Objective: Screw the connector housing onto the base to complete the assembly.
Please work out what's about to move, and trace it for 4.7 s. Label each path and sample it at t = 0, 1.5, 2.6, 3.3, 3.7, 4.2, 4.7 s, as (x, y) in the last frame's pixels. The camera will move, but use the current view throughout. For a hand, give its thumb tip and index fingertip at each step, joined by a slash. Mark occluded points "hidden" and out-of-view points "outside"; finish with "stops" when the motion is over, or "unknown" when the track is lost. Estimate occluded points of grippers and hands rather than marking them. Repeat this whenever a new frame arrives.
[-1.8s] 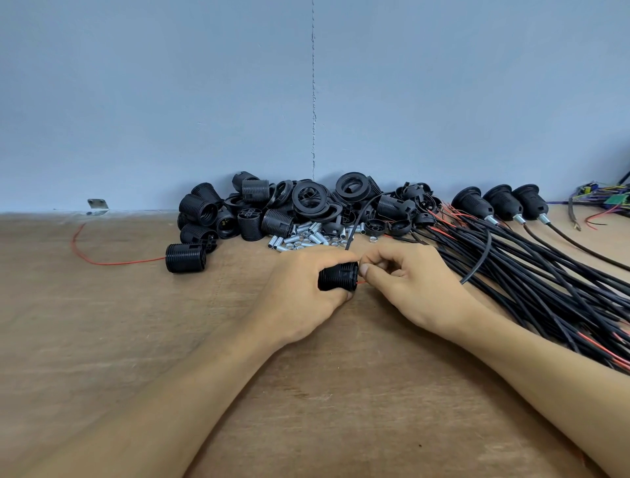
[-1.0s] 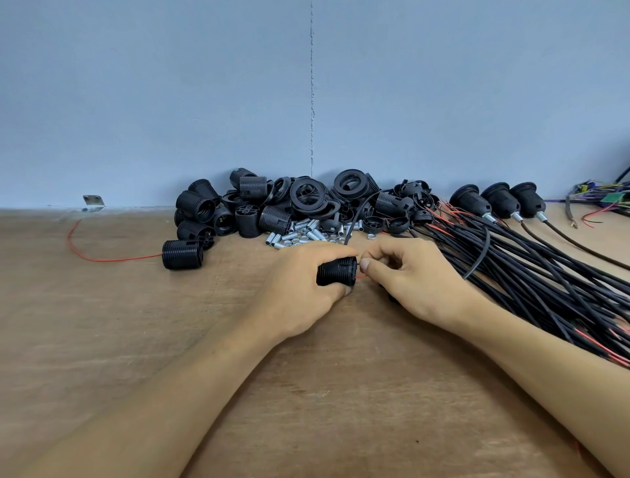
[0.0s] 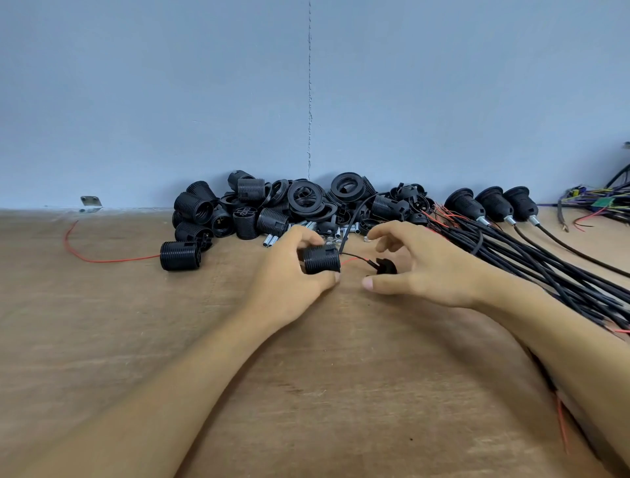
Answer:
black threaded socket housing: (321, 260) (331, 253) (335, 256) (335, 258) (336, 255) (339, 252) (332, 268)
black socket base with cable: (386, 267) (358, 254) (358, 254) (359, 253) (360, 249) (362, 252) (353, 260)
left hand: (337, 274)/(323, 244) (330, 226)/(334, 252) (333, 243)/(339, 244) (334, 240)/(346, 250) (335, 237)/(347, 251) (336, 219)/(352, 251) (356, 256)/(340, 255)
right hand: (364, 280)/(364, 246) (352, 266)/(344, 237) (352, 266)/(346, 240) (355, 265)/(347, 243) (356, 260)/(348, 244) (363, 241)/(349, 261) (351, 273)/(341, 247)

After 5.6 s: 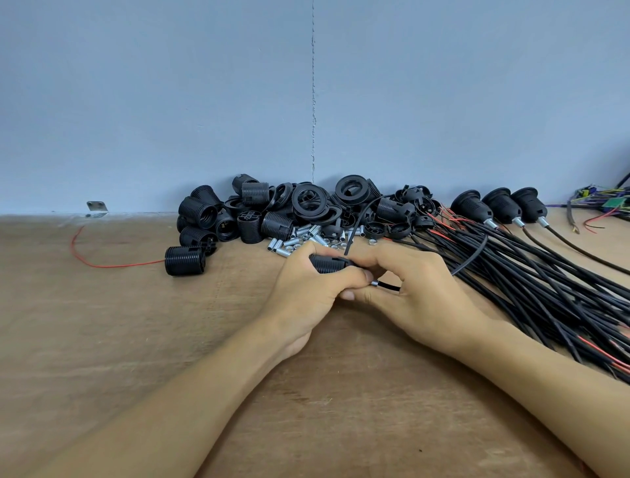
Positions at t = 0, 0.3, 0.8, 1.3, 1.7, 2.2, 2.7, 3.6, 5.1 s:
black threaded socket housing: (329, 264) (328, 266) (337, 261) (336, 266) (346, 271) (339, 268) (364, 284) (369, 288) (365, 249)
black socket base with cable: (358, 271) (358, 271) (361, 261) (358, 266) (370, 272) (362, 269) (387, 286) (394, 286) (388, 259)
black plastic shade ring: (310, 200) (310, 200) (310, 200) (310, 200) (310, 200) (307, 196) (330, 208) (338, 251) (355, 238)
left hand: (369, 283)/(348, 258) (370, 282)/(352, 260) (371, 267)/(350, 246) (354, 270)/(348, 251) (369, 274)/(350, 258) (360, 274)/(342, 259) (356, 261)/(348, 246) (347, 247)/(334, 267) (344, 254)/(365, 233)
right hand: (346, 292)/(348, 267) (345, 293)/(334, 253) (361, 277)/(347, 243) (369, 260)/(355, 256) (328, 218)/(326, 206) (314, 207)/(308, 197) (346, 224)/(344, 224) (373, 297)/(367, 280) (377, 243)/(366, 250)

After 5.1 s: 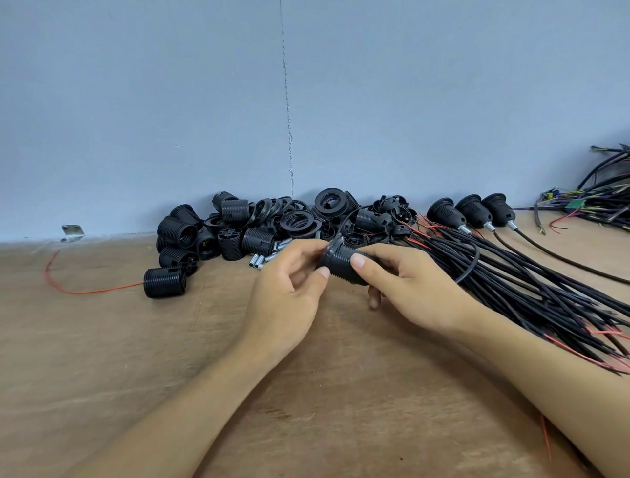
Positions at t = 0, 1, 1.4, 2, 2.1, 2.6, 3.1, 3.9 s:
left hand: (323, 268)/(341, 247) (330, 274)/(334, 267) (332, 267)/(334, 255) (325, 269)/(329, 263) (325, 272)/(329, 263) (333, 275)/(331, 258) (321, 262)/(321, 260) (323, 249)/(323, 274)

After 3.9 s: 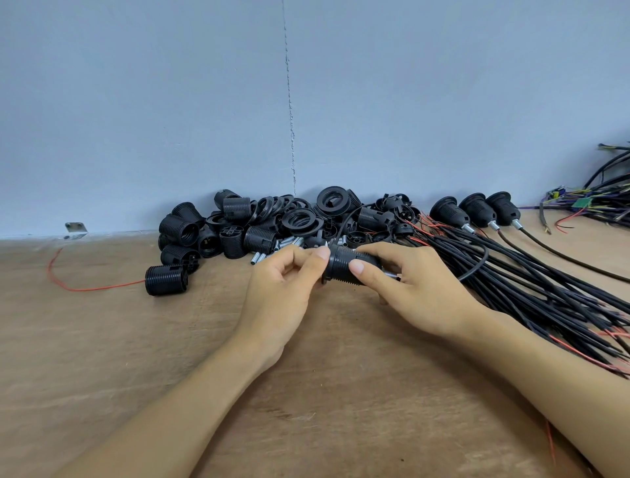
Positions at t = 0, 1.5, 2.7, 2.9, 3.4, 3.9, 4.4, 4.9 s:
black threaded socket housing: (344, 264) (345, 272) (349, 280) (356, 265) (353, 268) (352, 257) (348, 269) (346, 203)
black socket base with cable: (371, 265) (371, 271) (374, 274) (380, 262) (374, 269) (376, 258) (372, 269) (373, 213)
black plastic shade ring: (328, 261) (332, 267) (338, 281) (345, 265) (340, 264) (338, 252) (336, 267) (331, 199)
left hand: (324, 247)/(325, 273) (327, 277)/(339, 245) (318, 239)/(328, 241) (309, 243)/(322, 244) (303, 232)/(331, 243) (313, 240)/(333, 242) (300, 242)/(314, 243) (291, 243)/(312, 245)
right hand: (355, 264)/(347, 258) (355, 269)/(345, 252) (358, 268)/(351, 258) (365, 258)/(359, 252) (358, 269)/(351, 254) (363, 260)/(354, 241) (354, 275)/(352, 249) (347, 209)/(358, 178)

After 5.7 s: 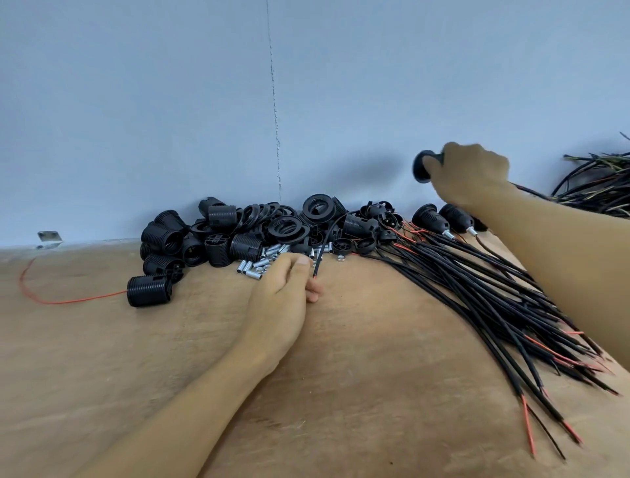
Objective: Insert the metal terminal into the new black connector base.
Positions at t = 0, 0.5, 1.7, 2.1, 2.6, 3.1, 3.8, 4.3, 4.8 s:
black threaded socket housing: (430, 167) (445, 203) stops
black plastic shade ring: (422, 167) (439, 197) stops
silver threaded metal tube: hidden hidden hidden hidden (296, 272) (300, 283) (329, 269) (322, 267) (320, 269)
small silver nut: hidden hidden hidden (268, 274) (268, 274) (268, 274) (292, 270) (313, 267) (313, 271)
left hand: (301, 257)/(320, 266) (305, 258)/(322, 269) (311, 282)/(320, 278) (252, 284)/(263, 260) (259, 275)/(265, 251) (268, 279)/(277, 261) (313, 290)/(313, 292) (308, 271)/(312, 265) (312, 278)/(313, 267)
right hand: (435, 160)/(452, 167) (443, 212)/(462, 206) (295, 238)/(295, 222) (307, 265)/(304, 251) (295, 273)/(293, 266) (295, 283)/(293, 276) (331, 255)/(328, 276) (335, 269)/(325, 264) (332, 267)/(323, 262)

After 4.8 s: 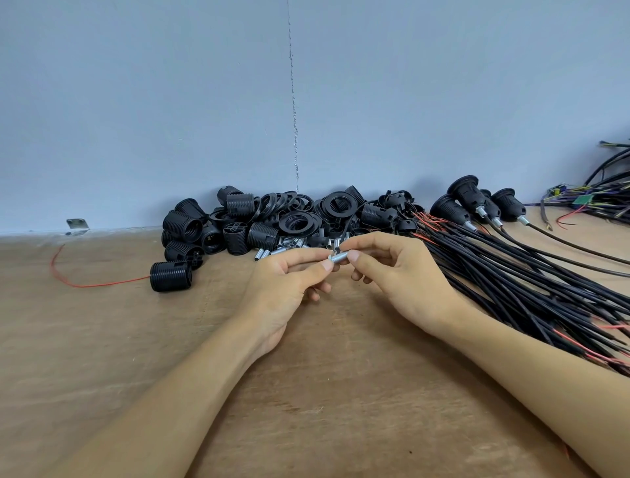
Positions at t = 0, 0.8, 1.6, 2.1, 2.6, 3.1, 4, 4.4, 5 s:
silver threaded metal tube: (339, 257) (339, 263) (346, 261) (348, 262) (347, 263) (357, 265) (369, 271) stops
small silver nut: (331, 259) (335, 264) (343, 262) (348, 262) (348, 263) (358, 265) (369, 271) stops
small black socket base cap: hidden (360, 236) (360, 236) (360, 236) (360, 236) (360, 236) (360, 236) (349, 264) (322, 264)
left hand: (330, 266)/(331, 255) (336, 274)/(339, 258) (302, 229)/(326, 237) (299, 229)/(333, 245) (300, 230)/(334, 245) (318, 259)/(332, 260) (335, 271)/(347, 271) (351, 278)/(351, 237) (335, 281)/(321, 243)
right hand: (351, 255)/(341, 250) (347, 249)/(350, 278) (354, 244)/(351, 271) (355, 244)/(353, 270) (354, 245)/(352, 271) (364, 257)/(357, 260) (381, 244)/(375, 241) (356, 237)/(358, 254) (366, 268)/(365, 267)

